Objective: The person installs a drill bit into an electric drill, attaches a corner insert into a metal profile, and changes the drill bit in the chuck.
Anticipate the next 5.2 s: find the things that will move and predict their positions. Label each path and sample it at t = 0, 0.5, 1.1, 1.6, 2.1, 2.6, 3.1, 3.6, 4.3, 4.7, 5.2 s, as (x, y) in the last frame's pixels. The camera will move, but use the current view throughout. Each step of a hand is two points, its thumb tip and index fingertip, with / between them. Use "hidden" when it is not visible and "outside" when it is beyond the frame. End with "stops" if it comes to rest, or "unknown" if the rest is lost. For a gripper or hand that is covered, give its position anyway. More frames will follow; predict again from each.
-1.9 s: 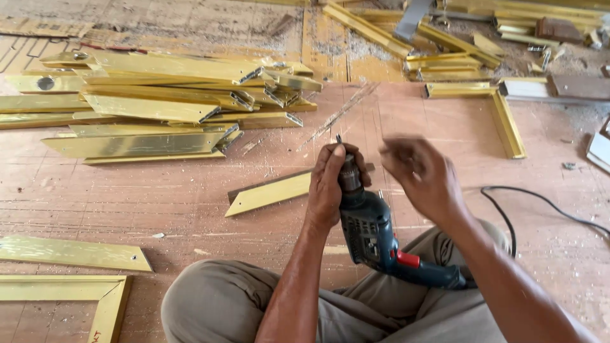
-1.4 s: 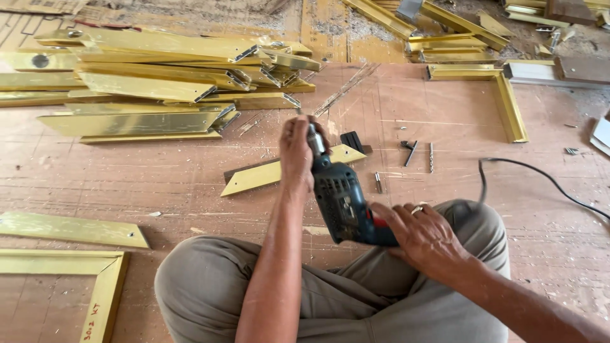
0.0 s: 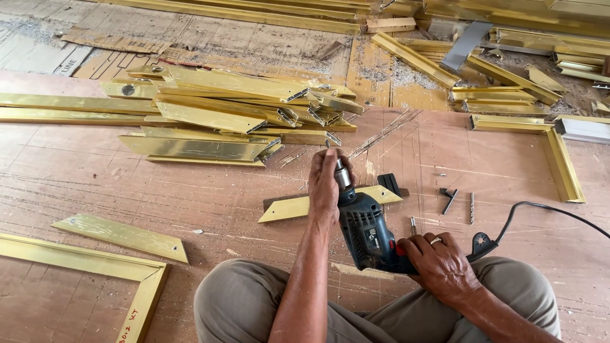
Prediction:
dark blue electric drill: (365, 227) (365, 227) (362, 224) (362, 226) (362, 224) (360, 223) (361, 227) (363, 228) (369, 234) (373, 238) (366, 240)
black chuck key: (449, 198) (449, 198) (449, 198) (449, 198) (449, 198) (444, 195) (435, 176) (376, 176) (363, 193) hidden hidden
left hand: (333, 152)/(339, 154) (363, 171)/(352, 170) (357, 172)/(344, 168) (357, 174)/(342, 167) (351, 174)/(336, 167) (354, 175)/(340, 168) (373, 179)/(356, 174) (334, 153)/(365, 185) (356, 169)/(367, 183) (354, 169)/(370, 184) (352, 167)/(366, 178)
right hand: (409, 274)/(400, 240) (406, 267)/(401, 236) (405, 269)/(396, 231) (405, 271)/(394, 230) (405, 269)/(394, 232) (434, 197)/(440, 189) (435, 177)/(441, 177) (385, 184)/(385, 174) (374, 206)/(365, 203) (365, 216)/(375, 204) (355, 202)/(364, 199)

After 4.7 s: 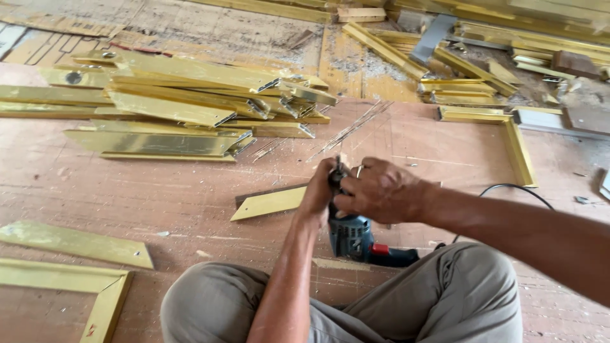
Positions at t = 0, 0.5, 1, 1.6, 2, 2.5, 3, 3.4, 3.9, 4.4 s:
dark blue electric drill: (351, 235) (344, 237) (336, 238) (352, 233) (353, 236) (348, 239) (348, 240) (350, 243) (355, 250) (358, 249)
black chuck key: hidden hidden hidden (374, 190) (357, 190) (350, 194) (343, 191) hidden hidden hidden
left hand: (330, 165)/(347, 180) (328, 163)/(343, 174) (329, 165)/(344, 177) (321, 152)/(349, 181) (316, 151)/(347, 176) (320, 151)/(348, 182) (312, 154)/(342, 180) (313, 154)/(341, 173) (318, 155)/(343, 178) (312, 164)/(338, 169)
right hand: (343, 214)/(353, 201) (333, 200)/(342, 196) (359, 186)/(348, 197) (376, 194)/(370, 192) (363, 197)/(364, 190) (362, 196)/(355, 198) (356, 201)/(343, 199) (334, 194)/(340, 190) (340, 182)/(341, 186) (341, 185)/(341, 183)

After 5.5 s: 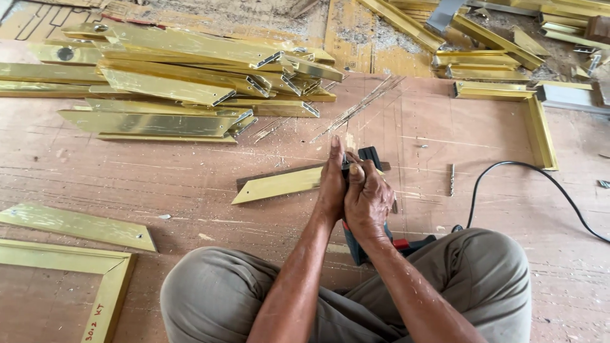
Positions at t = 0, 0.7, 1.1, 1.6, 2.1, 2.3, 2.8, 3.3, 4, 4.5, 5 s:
dark blue electric drill: (358, 243) (373, 238) (370, 241) (344, 201) (341, 203) (339, 206) (329, 208) (328, 206) (529, 142) (548, 148) (514, 150)
black chuck key: hidden (428, 167) (457, 180) (450, 172) (429, 186) (424, 194) (418, 205) (436, 201) (466, 195) (440, 221) (436, 235)
small silver screw: (421, 146) (421, 146) (421, 146) (421, 146) (421, 146) (421, 146) (421, 146) (421, 146) (421, 146) (408, 127) (390, 100)
left hand: (331, 142)/(349, 147) (369, 166)/(344, 170) (360, 177)/(342, 178) (322, 142)/(304, 141) (334, 152)/(317, 148) (337, 157)/(322, 154) (339, 157)/(322, 155) (326, 152)/(308, 148) (503, 12)/(477, 37) (413, 158)/(408, 147) (401, 108)/(397, 110)
right hand: (354, 166)/(354, 168) (415, 164)/(408, 161) (457, 173)/(459, 174) (453, 174)/(456, 169) (425, 189)/(432, 183) (418, 197)/(426, 177) (409, 213)/(406, 190) (420, 209)/(423, 190) (487, 192)/(508, 176) (520, 194)/(520, 178) (501, 195)/(498, 180)

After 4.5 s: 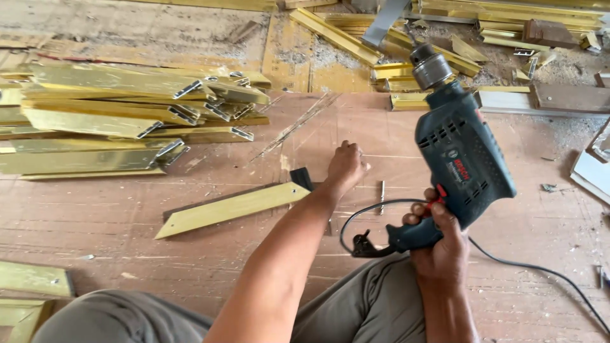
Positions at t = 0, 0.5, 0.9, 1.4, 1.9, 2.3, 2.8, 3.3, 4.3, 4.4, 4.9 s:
dark blue electric drill: (462, 157) (432, 160) (384, 166) (373, 166) (373, 165) (379, 160) (348, 132) (324, 143) (335, 152) (332, 159) (326, 156)
black chuck key: (362, 241) (360, 255) (352, 267) (346, 263) (348, 261) (372, 253) (414, 239) (474, 219) (457, 236) (450, 258) (447, 257)
small silver screw: (336, 144) (299, 120) (254, 92) (243, 101) (236, 107) (218, 114) (283, 178) (292, 189) hidden hidden hidden
left hand: (364, 166)/(359, 155) (337, 118)/(334, 121) (256, 91)/(256, 84) (243, 101)/(243, 95) (240, 104)/(239, 95) (231, 110)/(230, 107) (296, 174)/(290, 166) (302, 183)/(298, 175) (314, 132)/(323, 130) (308, 133)/(318, 131) (301, 131)/(315, 130)
right hand: (436, 208)/(440, 189) (421, 210)/(422, 192) (389, 218)/(384, 199) (379, 214)/(375, 196) (379, 214)/(376, 197) (391, 210)/(389, 186) (390, 163)/(398, 135) (360, 165)/(379, 145) (349, 182)/(362, 152) (338, 190)/(359, 163) (330, 192)/(359, 170)

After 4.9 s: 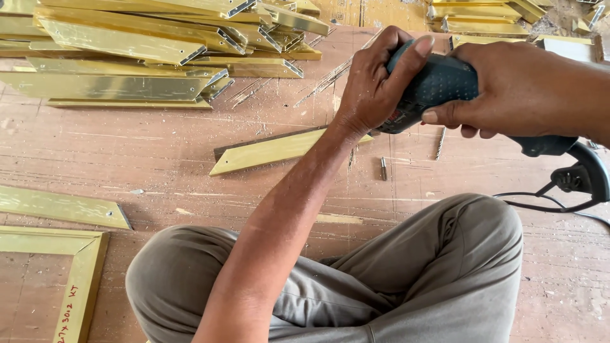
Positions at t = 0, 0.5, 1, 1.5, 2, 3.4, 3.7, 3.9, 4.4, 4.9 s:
dark blue electric drill: (431, 84) (434, 85) (430, 84) (431, 88) (431, 88) (411, 79) (408, 60) (404, 63) (395, 53) (390, 54)
black chuck key: (557, 181) (559, 179) (557, 175) (551, 171) (550, 167) (581, 161) (568, 142) (557, 137) (553, 124) (546, 124)
left hand: (421, 50)/(417, 57) (422, 50)/(417, 59) (418, 51)/(412, 61) (419, 58)/(412, 68) (417, 62)/(408, 69) (329, 142)/(321, 122) (331, 139)/(320, 114) (335, 140)/(321, 117) stops
right hand: (429, 121)/(457, 102) (430, 121)/(452, 105) (425, 126)/(468, 116) (429, 130)/(467, 114) (425, 128)/(458, 110) (445, 107)/(453, 84) (436, 90)/(445, 69) (429, 89)/(440, 73) (423, 80)/(444, 69) (425, 74)/(442, 64)

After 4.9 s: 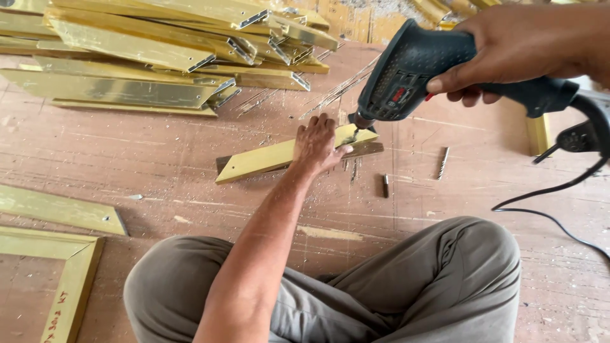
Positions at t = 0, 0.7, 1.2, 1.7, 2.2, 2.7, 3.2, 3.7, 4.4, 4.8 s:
dark blue electric drill: (405, 72) (411, 88) (405, 81) (408, 77) (419, 76) (418, 74) (448, 61) (487, 93) (489, 105) (489, 105)
black chuck key: (556, 147) (569, 135) (574, 139) (556, 141) (573, 154) (572, 159) (583, 161) (457, 183) (465, 183) (465, 183)
mitred gold profile with black corner insert: (291, 152) (292, 153) (296, 154) (291, 152) (292, 150) (291, 150) (292, 150) (290, 151) (320, 142) (314, 138)
small silver screw: hidden hidden hidden hidden hidden hidden hidden (354, 131) (395, 116) (388, 111)
left hand: (348, 151)/(332, 127) (350, 152)/(331, 128) (346, 154)/(334, 129) (341, 152)/(331, 128) (341, 148)/(330, 127) (342, 148)/(330, 123) (344, 149)/(332, 121) (343, 149)/(328, 125) (381, 137)/(368, 108) (382, 135)/(365, 104)
right hand: (439, 94)/(455, 84) (442, 115)/(455, 98) (433, 105)/(446, 97) (437, 105)/(453, 94) (425, 104)/(450, 106) (426, 101)/(446, 99) (465, 79)/(467, 69) (513, 111)/(489, 111) (416, 131)/(433, 110) (396, 107)/(393, 103)

